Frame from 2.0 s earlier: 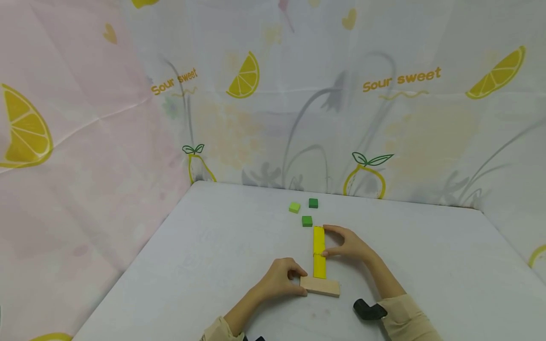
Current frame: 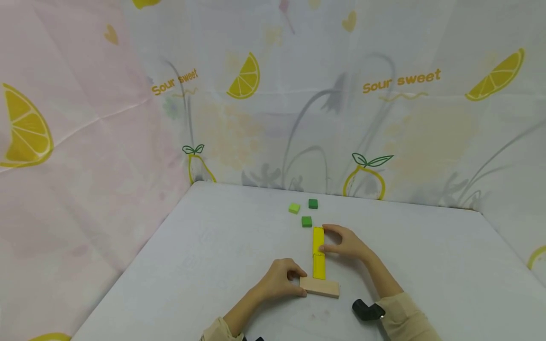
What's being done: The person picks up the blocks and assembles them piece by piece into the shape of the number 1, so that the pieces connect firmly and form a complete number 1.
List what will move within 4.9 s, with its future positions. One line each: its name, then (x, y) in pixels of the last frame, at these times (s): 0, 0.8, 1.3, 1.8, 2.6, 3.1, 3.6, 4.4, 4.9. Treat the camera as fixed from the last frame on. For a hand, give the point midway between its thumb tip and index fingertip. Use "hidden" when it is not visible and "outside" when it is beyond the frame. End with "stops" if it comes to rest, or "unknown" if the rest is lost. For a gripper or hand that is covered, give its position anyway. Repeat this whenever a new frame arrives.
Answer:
medium green square block: (306, 222) (306, 222) (306, 222) (306, 222) (307, 220) (312, 219) (318, 220) (323, 220) (324, 220)
right hand: (317, 238) (311, 223) (308, 222) (303, 222) (301, 221) (306, 218) (311, 221) (321, 221) (322, 221)

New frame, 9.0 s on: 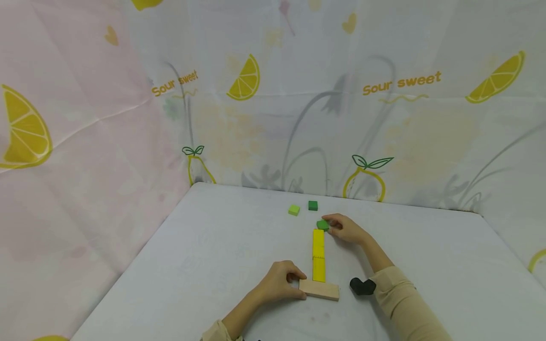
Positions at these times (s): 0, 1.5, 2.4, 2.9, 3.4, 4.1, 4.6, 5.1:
left hand: (302, 290) (301, 287) (292, 258) (283, 230) (281, 214) (285, 210) (287, 212) (290, 212)

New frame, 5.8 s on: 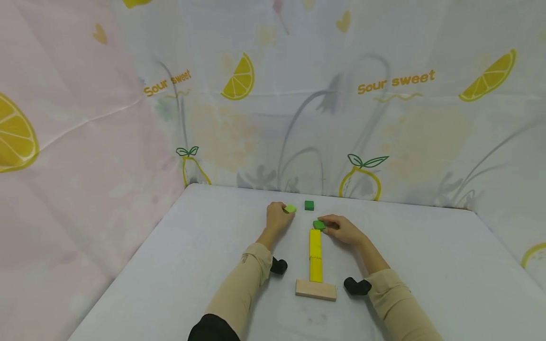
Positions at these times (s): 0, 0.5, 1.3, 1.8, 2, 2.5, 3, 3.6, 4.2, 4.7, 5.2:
lime green square block: (290, 208) (294, 215) (304, 221) (307, 222) stops
left hand: (285, 212) (289, 217) (298, 223) (302, 225) stops

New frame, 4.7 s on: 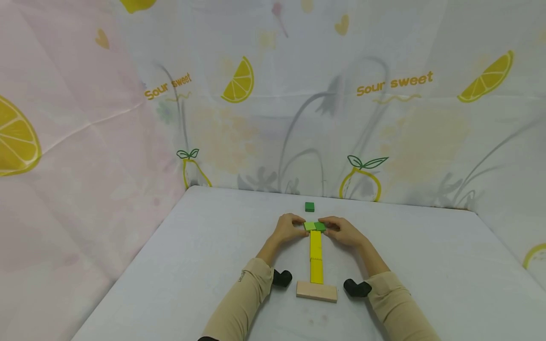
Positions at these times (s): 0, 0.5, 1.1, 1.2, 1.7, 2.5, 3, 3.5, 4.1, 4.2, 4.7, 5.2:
left hand: (303, 229) (303, 229) (303, 229) (303, 229) (299, 226) (299, 210) (305, 206) (303, 210) (299, 214) stops

